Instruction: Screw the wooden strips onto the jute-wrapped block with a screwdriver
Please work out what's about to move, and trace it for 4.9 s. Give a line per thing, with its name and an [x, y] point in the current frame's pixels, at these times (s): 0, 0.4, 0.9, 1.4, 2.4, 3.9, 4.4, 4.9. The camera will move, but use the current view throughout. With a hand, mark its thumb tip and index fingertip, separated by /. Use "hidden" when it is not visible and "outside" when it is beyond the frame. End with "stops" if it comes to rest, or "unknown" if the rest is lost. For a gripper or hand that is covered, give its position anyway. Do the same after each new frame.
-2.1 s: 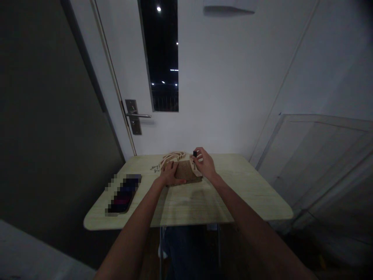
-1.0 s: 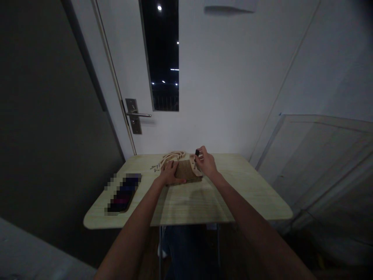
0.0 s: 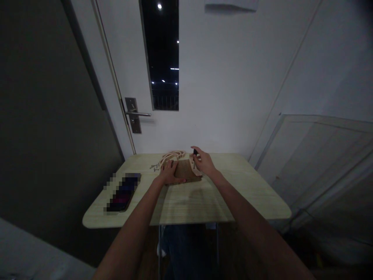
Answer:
left hand: [185, 182]/[178, 162] [186, 182]/[177, 162] [186, 182]/[177, 162] [185, 168]/[181, 161] [198, 158]/[199, 151] stops
right hand: [194, 156]/[191, 148] [195, 157]/[193, 150] [195, 157]/[193, 147] [197, 154]/[192, 149] [196, 162]/[194, 159] [195, 161]/[192, 159] stops

